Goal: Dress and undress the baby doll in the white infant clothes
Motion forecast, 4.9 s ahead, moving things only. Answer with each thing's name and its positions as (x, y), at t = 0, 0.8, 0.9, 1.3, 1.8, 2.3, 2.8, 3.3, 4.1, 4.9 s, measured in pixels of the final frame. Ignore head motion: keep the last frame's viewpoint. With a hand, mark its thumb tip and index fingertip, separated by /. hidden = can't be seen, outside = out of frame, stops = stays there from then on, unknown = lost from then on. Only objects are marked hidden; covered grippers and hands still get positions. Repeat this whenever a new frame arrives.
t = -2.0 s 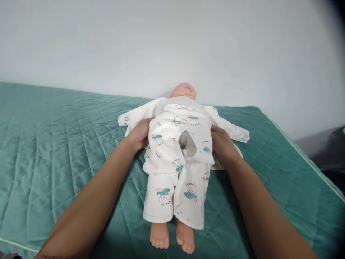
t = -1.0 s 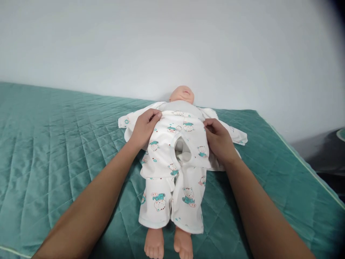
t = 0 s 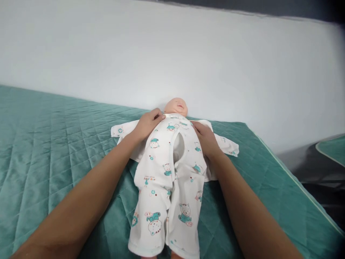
white printed baby pants: (169, 178) (168, 171) (167, 170) (167, 170) (166, 169) (165, 176) (165, 190) (169, 178) (171, 184) (170, 182)

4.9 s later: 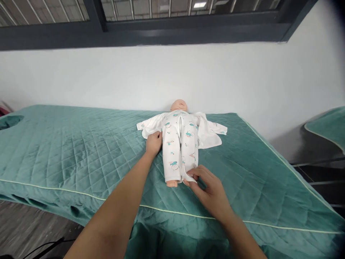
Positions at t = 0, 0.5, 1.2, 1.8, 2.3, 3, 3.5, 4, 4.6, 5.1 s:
white printed baby pants: (180, 145) (181, 147) (179, 147) (181, 145) (181, 136) (181, 150) (182, 149) (181, 146) (178, 142) (178, 145)
left hand: (162, 132)/(160, 140) (162, 132)/(162, 140) (161, 131)/(161, 140) (168, 115)/(167, 116) (170, 115)/(169, 118) (165, 121)/(167, 116) (166, 149)/(169, 145) (174, 147)/(176, 142) (172, 144)/(174, 141) (166, 147)/(168, 146)
right hand: (190, 178)/(187, 177) (186, 176)/(185, 180) (199, 176)/(201, 186) (189, 111)/(188, 113) (189, 114)/(190, 119) (196, 122)/(193, 117) (195, 152)/(191, 145) (194, 153)/(190, 145) (183, 151)/(183, 145) unknown

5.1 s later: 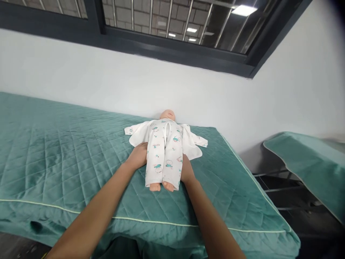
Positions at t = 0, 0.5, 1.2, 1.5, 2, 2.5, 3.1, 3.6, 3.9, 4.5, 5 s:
white printed baby shirt: (188, 139) (188, 139) (187, 139) (187, 139) (179, 135) (167, 131) (167, 128) (169, 130) (170, 131) (172, 131) (166, 133)
left hand: (153, 154)/(154, 153) (143, 155)/(153, 154) (139, 146)/(140, 141) (139, 146)/(141, 142) (139, 146)/(142, 143) (142, 144)/(142, 144) (139, 143)/(139, 141) (138, 143)/(138, 142) (137, 145)/(138, 142) (137, 145)/(139, 143) (135, 142)/(130, 139)

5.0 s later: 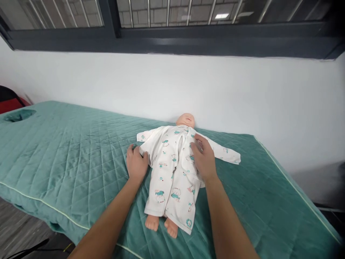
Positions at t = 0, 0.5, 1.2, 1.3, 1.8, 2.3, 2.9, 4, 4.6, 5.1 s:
left hand: (145, 152)/(140, 147) (156, 145)/(158, 145) (180, 124)/(180, 128) (181, 124)/(179, 128) (184, 124)/(186, 125) (183, 125)/(189, 124) (184, 126)/(187, 126) (186, 124)/(186, 128) (185, 128)/(186, 127) (184, 128)/(186, 126)
right hand: (193, 143)/(193, 136) (186, 144)/(190, 133) (190, 143)/(193, 134) (191, 142)/(192, 134) (190, 142)/(192, 135) (190, 140)/(192, 133) (188, 132)/(188, 127) (186, 132)/(184, 127) stops

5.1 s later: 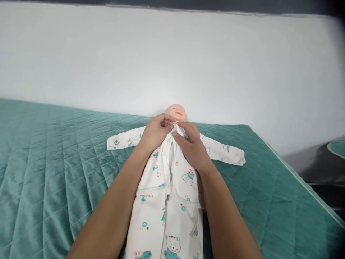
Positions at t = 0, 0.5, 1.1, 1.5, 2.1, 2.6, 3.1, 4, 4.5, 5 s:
left hand: (173, 126)/(176, 122) (171, 126)/(179, 122) (172, 127)/(178, 125) (170, 126)/(175, 126) (173, 125)/(176, 125) (171, 128)/(177, 125) (171, 125)/(179, 124) (168, 124)/(176, 123) (170, 138)/(170, 139) (178, 137)/(177, 141)
right hand: (175, 133)/(175, 124) (176, 132)/(171, 125) (177, 132)/(175, 126) (181, 130)/(177, 129) (178, 131)/(172, 132) (181, 130)/(176, 133) (182, 130)/(175, 128) (177, 134)/(169, 129) (172, 159)/(178, 144) (176, 153)/(179, 148)

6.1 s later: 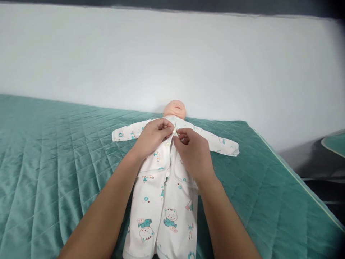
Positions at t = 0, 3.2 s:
right hand: (176, 137)/(175, 135) (192, 141)/(193, 145)

